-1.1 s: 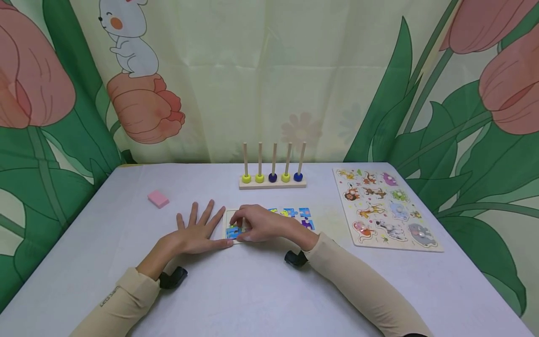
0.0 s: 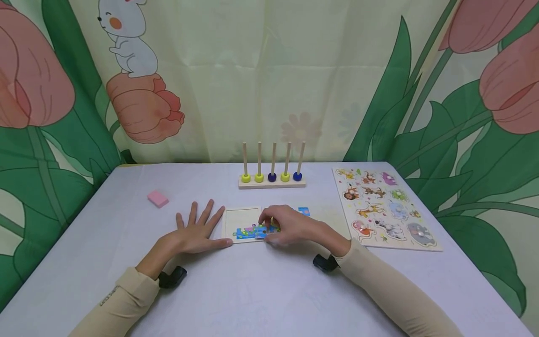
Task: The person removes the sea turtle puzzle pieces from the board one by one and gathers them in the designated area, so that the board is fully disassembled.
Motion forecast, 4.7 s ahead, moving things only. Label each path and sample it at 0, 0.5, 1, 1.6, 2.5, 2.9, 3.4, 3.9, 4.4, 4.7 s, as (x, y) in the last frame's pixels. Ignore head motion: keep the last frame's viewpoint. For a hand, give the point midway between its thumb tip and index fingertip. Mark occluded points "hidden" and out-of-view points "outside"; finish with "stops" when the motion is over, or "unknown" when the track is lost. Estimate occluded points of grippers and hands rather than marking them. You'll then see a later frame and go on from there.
blue corner puzzle piece: (262, 232) (275, 239) (277, 241) stops
right hand: (266, 234) (281, 241) (282, 244) (282, 243) (258, 234) (245, 233) stops

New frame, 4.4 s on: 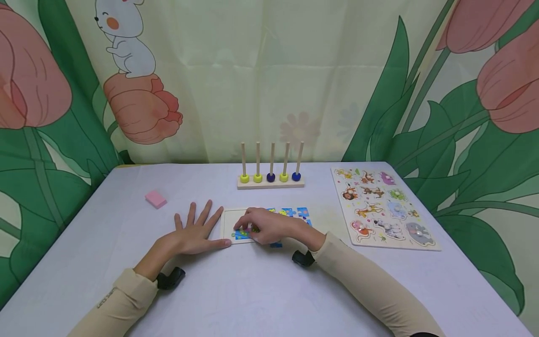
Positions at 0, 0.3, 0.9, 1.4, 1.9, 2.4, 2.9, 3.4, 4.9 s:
blue and green edge puzzle piece: (241, 234) (241, 234) (241, 234) (241, 234) (241, 234) (241, 233) (246, 233) (261, 233) (293, 241)
right hand: (244, 234) (244, 234) (244, 233) (243, 237) (243, 237) (243, 236) (249, 235) (262, 235) (296, 244)

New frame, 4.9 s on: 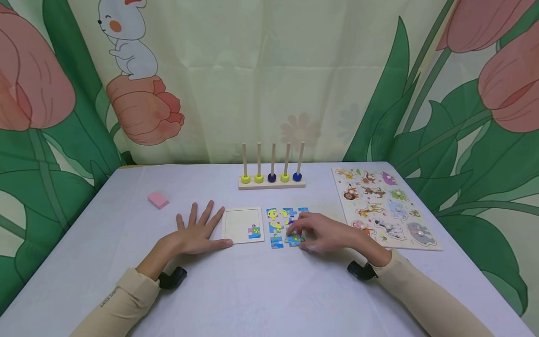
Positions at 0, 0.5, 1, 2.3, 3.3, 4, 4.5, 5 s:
right hand: (297, 244) (297, 245) (296, 245) (258, 233) stops

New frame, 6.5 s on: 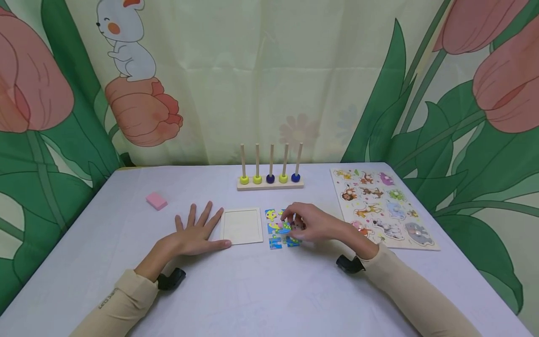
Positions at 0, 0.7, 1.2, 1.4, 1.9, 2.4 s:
blue, green and pink corner puzzle piece: (286, 228) (310, 237) (312, 239) (311, 240) (310, 240) hidden
right hand: (289, 229) (315, 238) stops

